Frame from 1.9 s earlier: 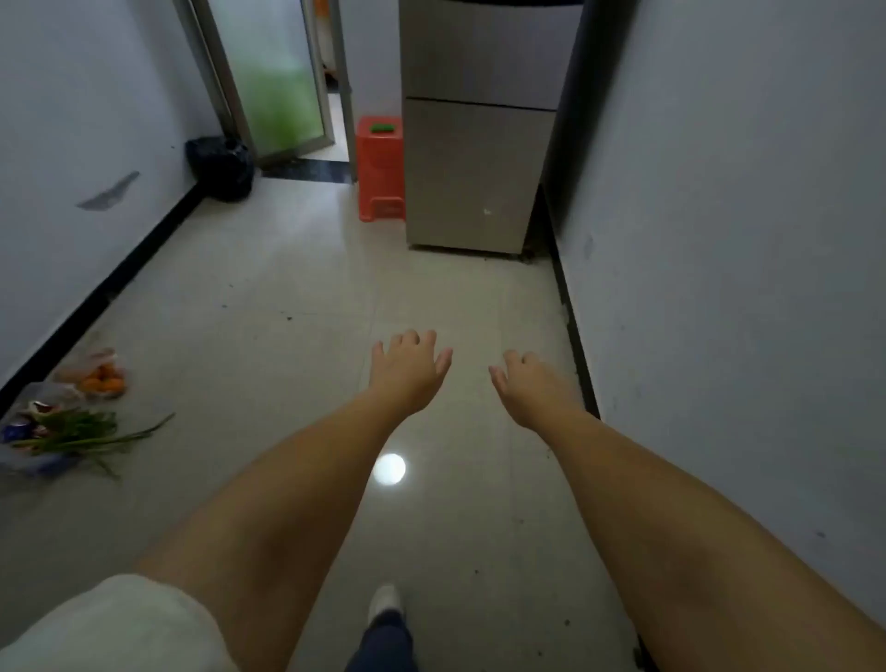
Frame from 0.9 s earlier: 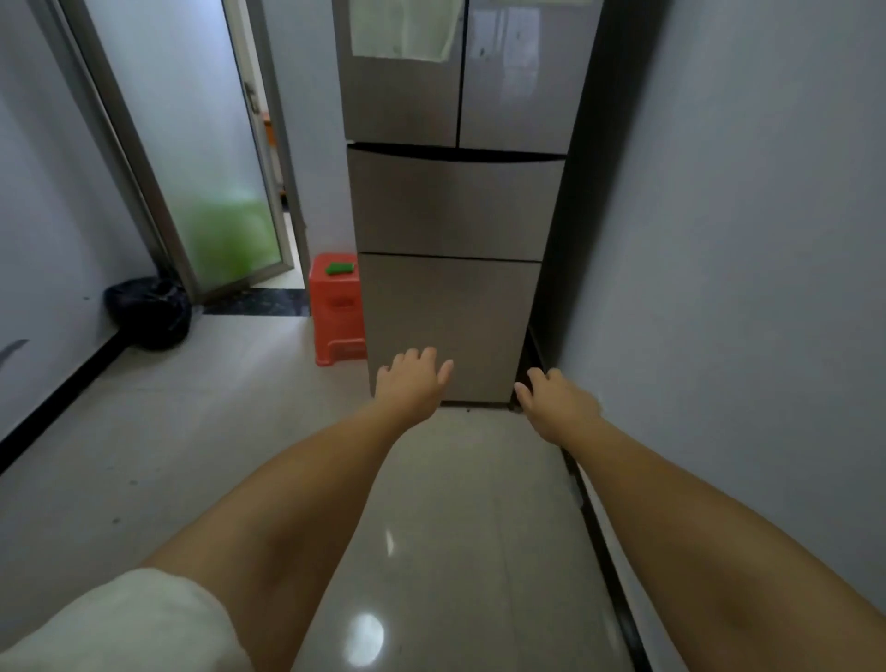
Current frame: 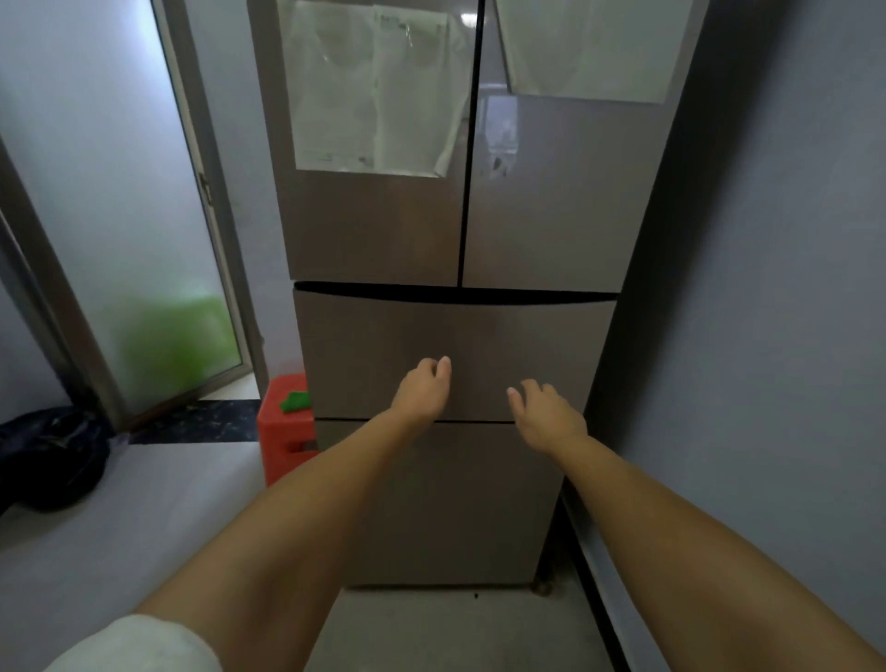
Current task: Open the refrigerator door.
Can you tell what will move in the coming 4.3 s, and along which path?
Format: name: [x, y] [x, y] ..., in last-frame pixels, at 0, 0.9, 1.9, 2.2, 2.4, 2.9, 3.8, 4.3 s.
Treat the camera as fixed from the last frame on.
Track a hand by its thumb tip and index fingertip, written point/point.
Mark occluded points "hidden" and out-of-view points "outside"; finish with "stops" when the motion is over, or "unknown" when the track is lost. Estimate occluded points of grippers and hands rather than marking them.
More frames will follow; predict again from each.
left upper refrigerator door: [374, 145] [380, 161] [338, 142] [336, 106] [336, 106] [336, 106] [336, 106] [332, 69]
right upper refrigerator door: [568, 145] [557, 162] [588, 143] [611, 122] [618, 95] [739, 107] [773, 98] [773, 98]
left hand: [445, 355]/[441, 367] [414, 248]/[431, 267] [310, 316]/[332, 326] [381, 356]/[395, 358] [546, 275]/[521, 254] [670, 269]/[667, 242] [509, 214]/[523, 176] [351, 221]/[310, 149]
right hand: [512, 385]/[523, 380] [503, 259]/[483, 275] [571, 303]/[575, 311] [576, 299]/[595, 301] [576, 310]/[616, 287] [688, 332]/[698, 316] [532, 240]/[520, 222] [378, 230]/[406, 201]

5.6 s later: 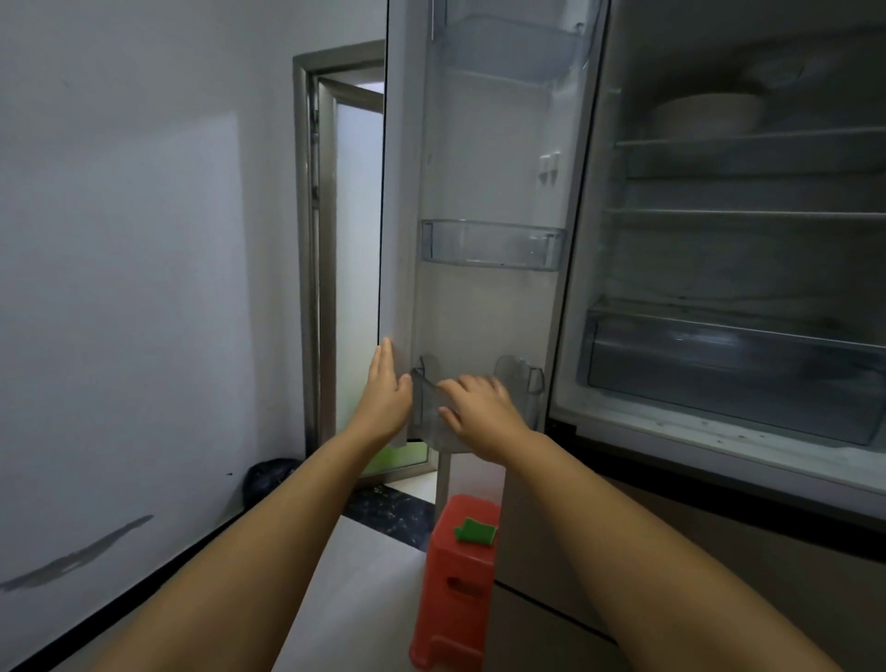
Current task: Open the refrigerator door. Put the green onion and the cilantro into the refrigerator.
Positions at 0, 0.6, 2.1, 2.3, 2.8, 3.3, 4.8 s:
left hand: [408, 373]/[386, 334] [395, 616]/[378, 560] unknown
right hand: [441, 402]/[438, 383] [492, 621]/[484, 563] unknown

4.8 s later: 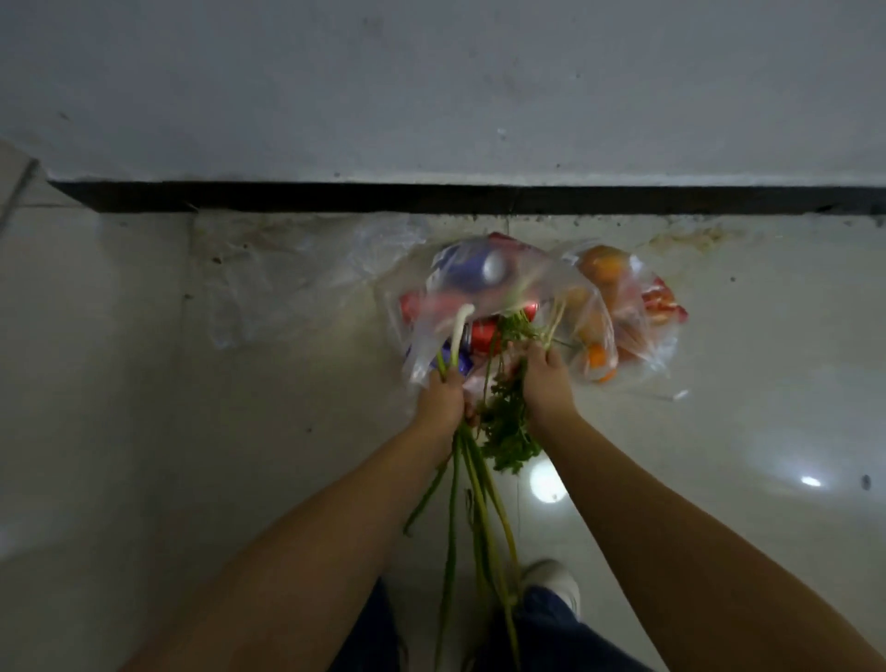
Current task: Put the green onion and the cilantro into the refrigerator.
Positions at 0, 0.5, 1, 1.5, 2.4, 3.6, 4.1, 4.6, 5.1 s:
bunch of long green onions: [461, 443] [573, 444] hidden hidden hidden hidden hidden hidden hidden
bunch of leafy cilantro: [509, 416] [843, 521] hidden hidden hidden hidden hidden hidden hidden
left hand: [456, 376]/[464, 378] [706, 204]/[777, 241] unknown
right hand: [532, 345]/[515, 352] outside unknown

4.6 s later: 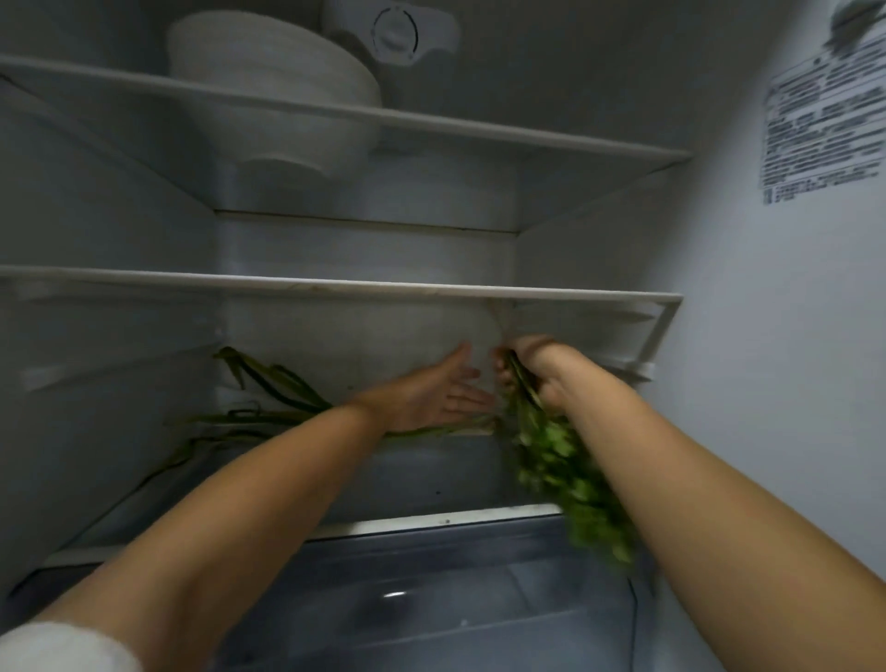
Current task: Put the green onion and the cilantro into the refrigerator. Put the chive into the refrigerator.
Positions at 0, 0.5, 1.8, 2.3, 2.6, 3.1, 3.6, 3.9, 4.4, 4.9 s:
bunch of leafy cilantro: [561, 464] [397, 407] [373, 496] stops
left hand: [465, 351]/[484, 383] [421, 407]/[425, 397] [275, 545]/[264, 496] unknown
right hand: [506, 349]/[496, 355] [480, 369]/[473, 374] [390, 472]/[399, 439] unknown

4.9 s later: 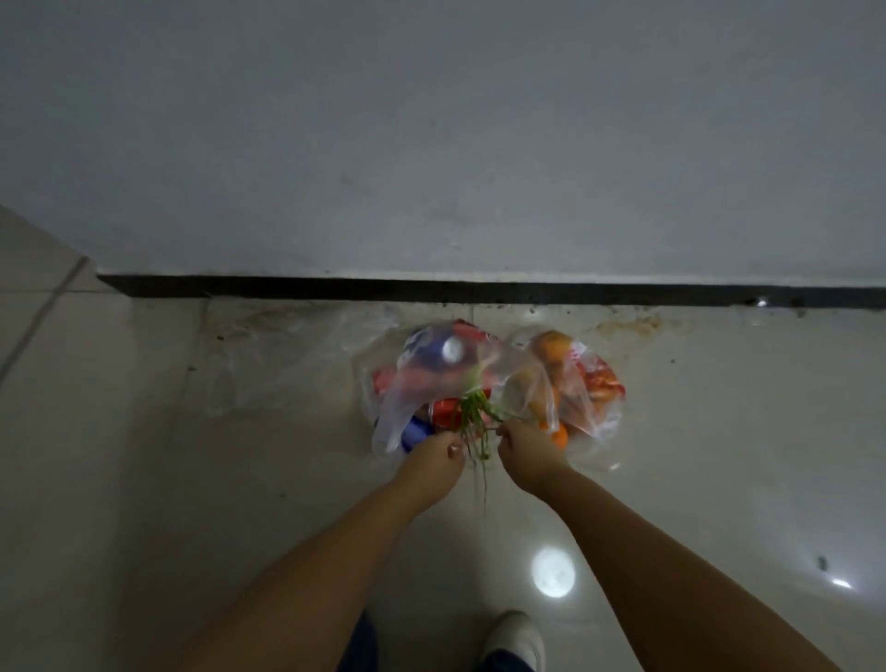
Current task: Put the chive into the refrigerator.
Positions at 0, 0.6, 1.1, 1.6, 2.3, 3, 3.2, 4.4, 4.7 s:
small bunch of thin chives: [473, 416] [473, 416] [482, 407] [444, 446] hidden hidden hidden hidden hidden
thin chive sprig: [486, 412] [486, 412] [499, 408] [487, 463] hidden hidden hidden hidden hidden
left hand: [455, 451]/[458, 458] [462, 349]/[462, 358] [484, 375]/[483, 375] [461, 420]/[464, 431] unknown
right hand: [505, 438]/[499, 434] [498, 353]/[496, 362] [485, 368]/[489, 372] [503, 423]/[491, 427] unknown

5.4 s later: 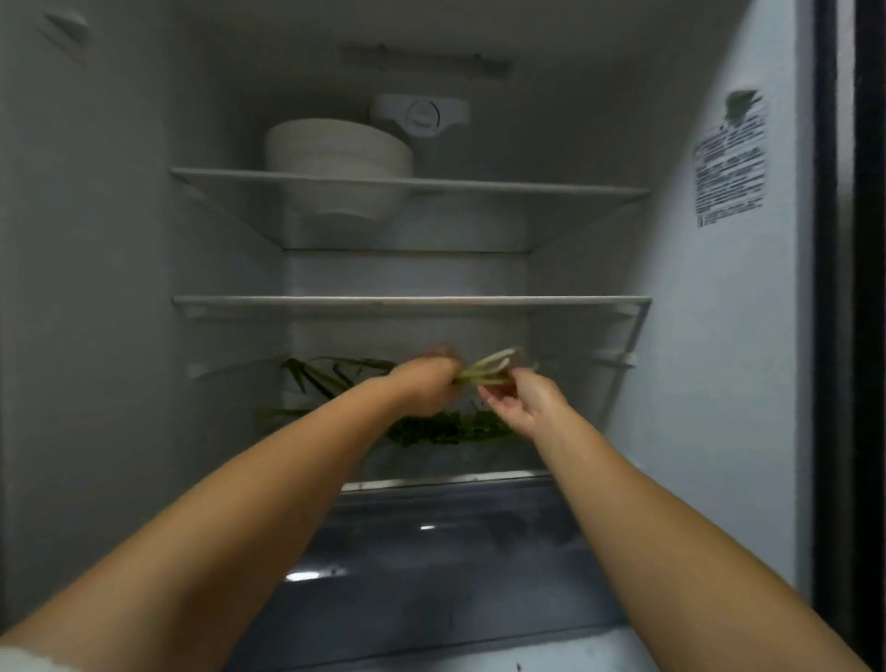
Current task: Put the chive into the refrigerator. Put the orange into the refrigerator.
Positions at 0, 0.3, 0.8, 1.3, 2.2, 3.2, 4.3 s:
small bunch of thin chives: [436, 378] [459, 428] [453, 439] [456, 451] [456, 451] hidden hidden
thin chive sprig: [485, 382] [497, 439] [504, 445] [490, 445] [490, 445] hidden hidden
left hand: [462, 380]/[460, 382] [471, 435]/[475, 430] [490, 434]/[482, 410] [457, 398]/[448, 377] outside unknown
right hand: [500, 369]/[489, 365] [524, 429]/[513, 421] [522, 431]/[525, 427] [514, 413]/[520, 385] outside unknown

